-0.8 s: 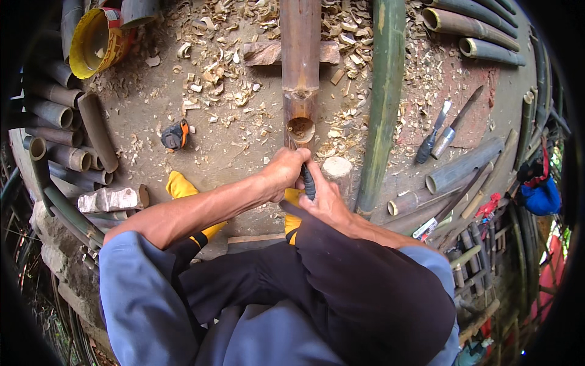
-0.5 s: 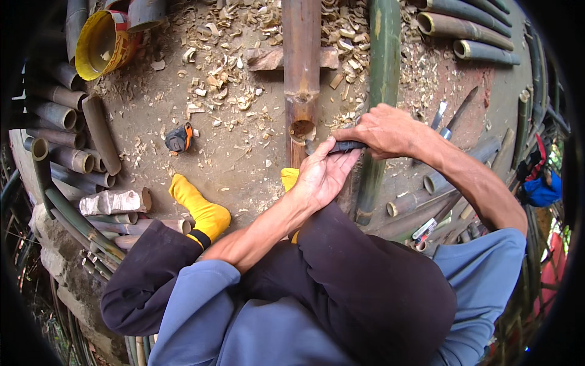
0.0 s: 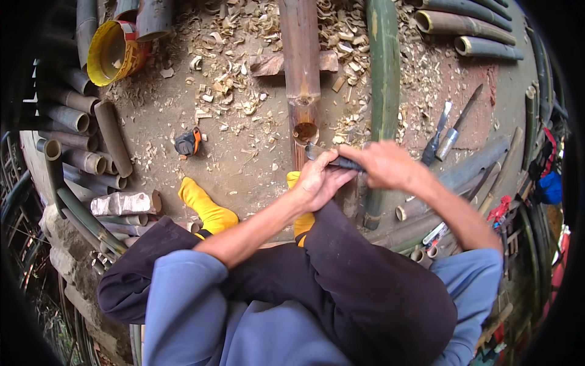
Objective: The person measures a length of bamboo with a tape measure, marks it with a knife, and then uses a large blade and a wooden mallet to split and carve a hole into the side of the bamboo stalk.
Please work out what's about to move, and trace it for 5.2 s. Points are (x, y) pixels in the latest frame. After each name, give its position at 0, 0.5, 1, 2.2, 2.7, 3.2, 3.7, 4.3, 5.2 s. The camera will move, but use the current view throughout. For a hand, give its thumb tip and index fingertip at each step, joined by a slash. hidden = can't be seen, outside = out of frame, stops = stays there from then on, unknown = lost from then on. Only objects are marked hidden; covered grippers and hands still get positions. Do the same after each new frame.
carving knife with black wrapped handle: (342, 162) (318, 175) (335, 108) (252, 172) (247, 138) (255, 137) (260, 164) (261, 165) (254, 150)
left hand: (333, 150)/(347, 154) (317, 155)/(320, 171) (310, 120)/(331, 115) (241, 183)/(241, 169) (223, 136)/(227, 125) (226, 135)/(227, 128) (246, 178)/(240, 163) (253, 178)/(249, 164) (239, 161)/(234, 150)
right hand: (366, 172)/(348, 156) (316, 192)/(318, 171) (335, 114)/(337, 108) (261, 179)/(254, 164) (251, 150)/(251, 127) (257, 147)/(256, 128) (271, 169)/(262, 156) (269, 162)/(260, 157) (267, 153)/(252, 143)

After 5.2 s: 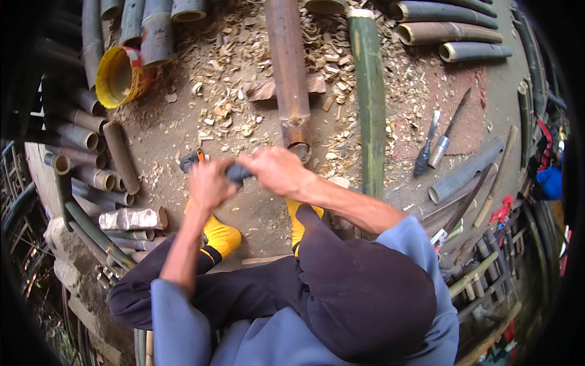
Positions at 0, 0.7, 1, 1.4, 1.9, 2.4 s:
carving knife with black wrapped handle: (247, 169) (321, 149) (323, 184) (333, 152) (338, 163) (342, 142)
left hand: (234, 180)/(229, 170) (317, 214)/(298, 169) (328, 169)/(325, 177) (319, 147)/(331, 142) (327, 151)/(338, 156) (326, 144)/(337, 140)
right hand: (259, 171)/(244, 163) (312, 195)/(312, 152) (331, 205)/(334, 179) (357, 148)/(350, 137) (357, 181)/(357, 166) (362, 133)/(358, 130)

